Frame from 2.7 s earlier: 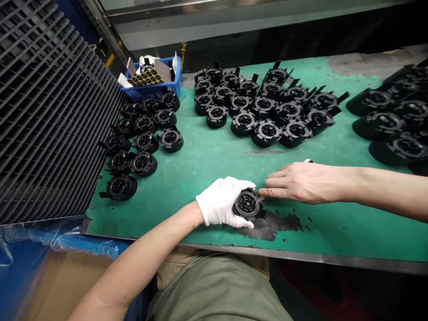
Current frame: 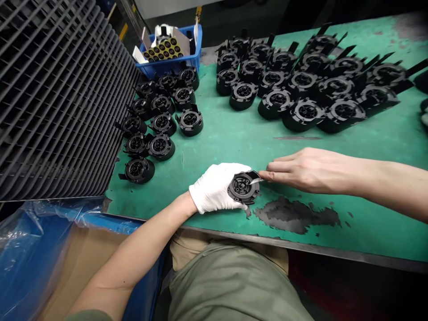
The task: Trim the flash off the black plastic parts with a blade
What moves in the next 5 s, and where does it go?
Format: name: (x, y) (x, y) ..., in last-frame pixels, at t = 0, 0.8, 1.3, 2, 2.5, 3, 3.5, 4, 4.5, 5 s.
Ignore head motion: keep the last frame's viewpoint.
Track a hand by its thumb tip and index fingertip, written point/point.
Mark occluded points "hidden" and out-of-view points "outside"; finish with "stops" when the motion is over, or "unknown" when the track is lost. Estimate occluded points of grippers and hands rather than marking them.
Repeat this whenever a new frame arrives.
round black plastic part: (243, 187) (231, 192) stops
metal trimming knife: (263, 179) (250, 188) (248, 186) (247, 188) (249, 190) (248, 195) (247, 196) (246, 197) (253, 202) (251, 203)
left hand: (253, 213)/(251, 173) (241, 219)/(231, 171) (242, 222)/(233, 174) (244, 221)/(234, 176) (244, 221)/(235, 181) (241, 222)/(234, 189) (240, 225)/(234, 186) (237, 222)/(233, 183) (232, 216)/(237, 179) (232, 216)/(237, 181)
right hand: (278, 169)/(254, 177) (251, 191)/(248, 187) (254, 190)/(246, 184) (261, 189)/(249, 188) (270, 199)/(247, 193) (269, 206)/(244, 196) (269, 206)/(247, 198) (264, 206)/(247, 199) (261, 216)/(249, 199) (261, 214)/(248, 201)

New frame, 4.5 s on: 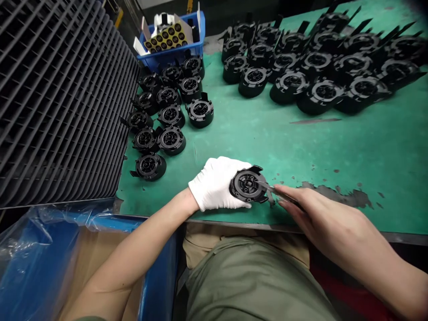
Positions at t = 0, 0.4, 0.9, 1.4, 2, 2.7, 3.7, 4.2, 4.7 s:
round black plastic part: (249, 185) (248, 186) (249, 185) (250, 185) (243, 189) (244, 189) (242, 178) stops
metal trimming knife: (278, 192) (276, 192) (273, 194) (270, 196) (272, 182) (266, 182) (261, 176) (263, 181) (275, 180)
left hand: (254, 208)/(255, 169) (254, 209)/(255, 171) (254, 208)/(255, 173) (255, 207)/(251, 176) (253, 222)/(237, 166) (254, 215)/(246, 171) (267, 201)/(237, 173) (266, 200)/(239, 173) (261, 205)/(226, 176)

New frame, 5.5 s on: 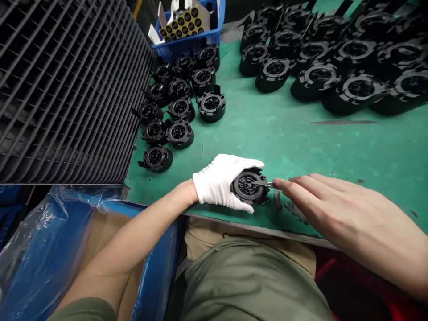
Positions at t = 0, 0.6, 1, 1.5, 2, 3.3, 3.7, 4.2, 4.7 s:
round black plastic part: (249, 186) (250, 187) (246, 171) (252, 186) (252, 187) (250, 183) (250, 181) (249, 182) (247, 185)
metal trimming knife: (273, 185) (273, 190) (305, 181) (278, 185) (277, 187) (272, 196) stops
left hand: (254, 221)/(262, 166) (255, 219)/(263, 166) (265, 201)/(245, 150) (257, 216)/(256, 164) (257, 216)/(254, 167) (262, 213)/(252, 166) (262, 207)/(250, 166) (262, 204)/(238, 157) (239, 200)/(267, 168)
right hand: (305, 197)/(271, 185) (312, 213)/(270, 191) (309, 201)/(289, 183) (305, 201)/(279, 186) (310, 202)/(275, 186) (309, 217)/(279, 202) (302, 217)/(277, 204) (294, 207)/(278, 198) (301, 211)/(272, 193)

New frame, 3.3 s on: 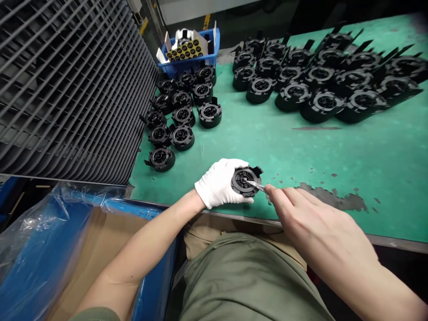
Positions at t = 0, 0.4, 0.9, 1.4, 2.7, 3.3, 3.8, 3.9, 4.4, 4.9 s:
round black plastic part: (245, 181) (245, 180) (244, 180) (242, 182) (240, 179) (240, 179) (239, 175) (238, 177) stops
left hand: (256, 207)/(246, 166) (256, 202)/(244, 166) (256, 200)/(234, 158) (236, 196)/(259, 167) (248, 209)/(240, 162) (249, 205)/(244, 162) (253, 200)/(237, 156) (256, 198)/(231, 156) (245, 204)/(238, 168) (248, 204)/(236, 171)
right hand: (294, 204)/(270, 194) (289, 206)/(269, 196) (283, 197)/(269, 190) (289, 201)/(264, 187) (277, 196)/(266, 186) (283, 195)/(260, 187) (279, 193)/(270, 186) (276, 194)/(268, 187) (276, 198)/(260, 189) (269, 201)/(262, 193)

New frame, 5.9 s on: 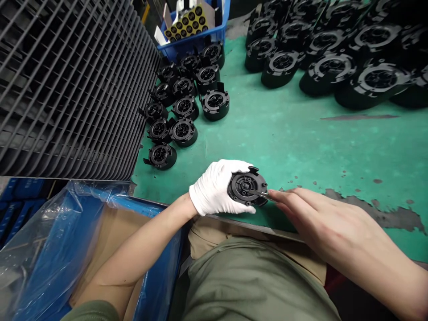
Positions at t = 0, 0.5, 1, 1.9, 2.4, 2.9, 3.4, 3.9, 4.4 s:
round black plastic part: (247, 187) (249, 186) (239, 185) (263, 184) (269, 186) (269, 186) (268, 184) (267, 185) (265, 182)
metal trimming knife: (270, 196) (303, 189) (325, 175) (300, 171) (300, 186) (298, 187) (296, 187) (295, 184) (295, 183)
left hand: (259, 219)/(251, 171) (280, 224)/(233, 170) (233, 185)/(237, 145) (275, 216)/(275, 156) (280, 217)/(275, 161) (279, 217)/(276, 161) (279, 218)/(275, 162) (279, 217)/(270, 162) (283, 215)/(267, 162)
right hand: (287, 207)/(275, 202) (298, 199)/(298, 184) (327, 186)/(320, 172) (309, 180)/(290, 170) (340, 205)/(295, 172) unknown

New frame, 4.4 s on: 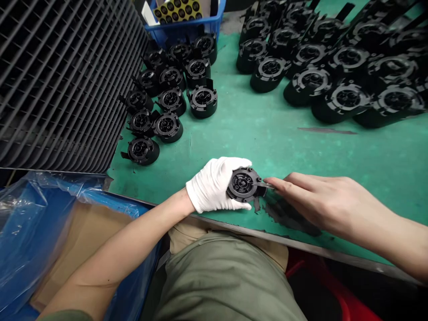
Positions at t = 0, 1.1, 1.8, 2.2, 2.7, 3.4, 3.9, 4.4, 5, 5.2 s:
round black plastic part: (244, 183) (244, 180) (246, 180) (244, 177) (244, 180) (241, 176) stops
metal trimming knife: (270, 185) (265, 191) (264, 185) (291, 179) (266, 182) (261, 176) (266, 167) (260, 174) (257, 178) (259, 174)
left hand: (256, 215)/(247, 164) (262, 210)/(242, 161) (264, 207)/(242, 162) (248, 208)/(258, 157) (243, 205)/(257, 157) (243, 207)/(252, 160) (244, 204)/(244, 160) (249, 200)/(236, 158) (250, 203)/(236, 159) (252, 204)/(237, 160)
right hand: (297, 190)/(269, 182) (293, 205)/(260, 189) (283, 197)/(265, 191) (295, 194)/(279, 182) (287, 192)/(267, 184) (292, 175)/(265, 180) (286, 165)/(269, 171) (283, 187)/(258, 173) (289, 194)/(258, 180) (293, 191)/(261, 176)

